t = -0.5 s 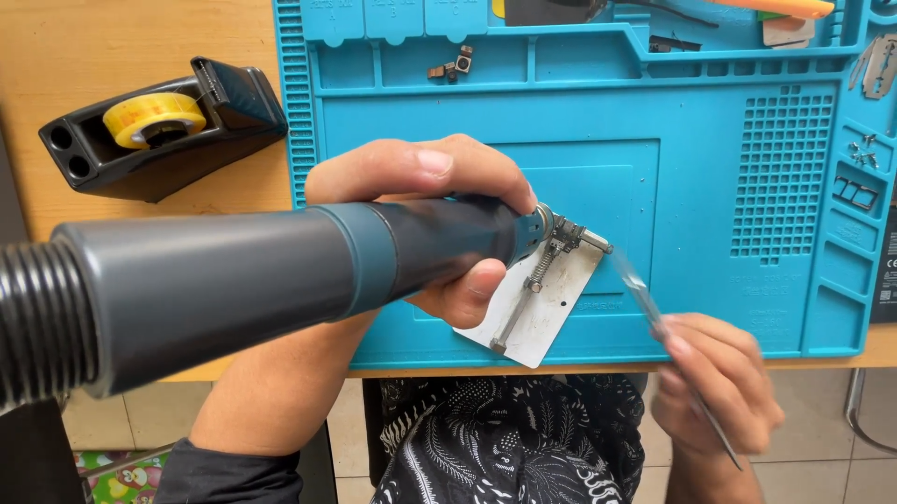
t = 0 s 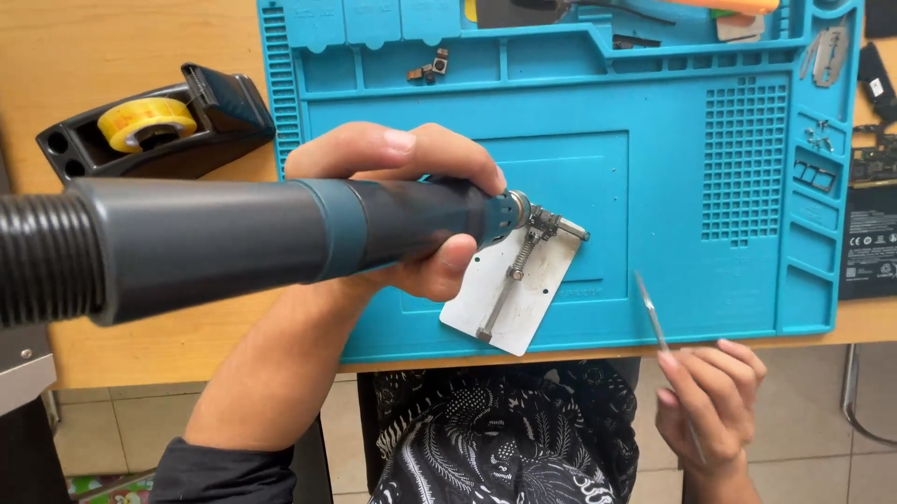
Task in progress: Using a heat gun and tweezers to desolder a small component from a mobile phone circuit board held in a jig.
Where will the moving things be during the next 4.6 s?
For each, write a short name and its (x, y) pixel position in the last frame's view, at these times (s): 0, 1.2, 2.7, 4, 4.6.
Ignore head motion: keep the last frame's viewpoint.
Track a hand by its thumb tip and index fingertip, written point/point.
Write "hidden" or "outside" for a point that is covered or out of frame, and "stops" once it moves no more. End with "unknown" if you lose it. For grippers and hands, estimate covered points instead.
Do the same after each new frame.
metal tweezers: (667, 357) (771, 189) (783, 242) (775, 239) (762, 220)
metal jig with circuit board: (516, 277) (516, 277) (575, 274) (498, 272) (344, 229)
right hand: (665, 385)/(664, 358) (813, 253)/(790, 202) (791, 247)/(777, 206) (786, 243)/(768, 204) (765, 222)/(756, 187)

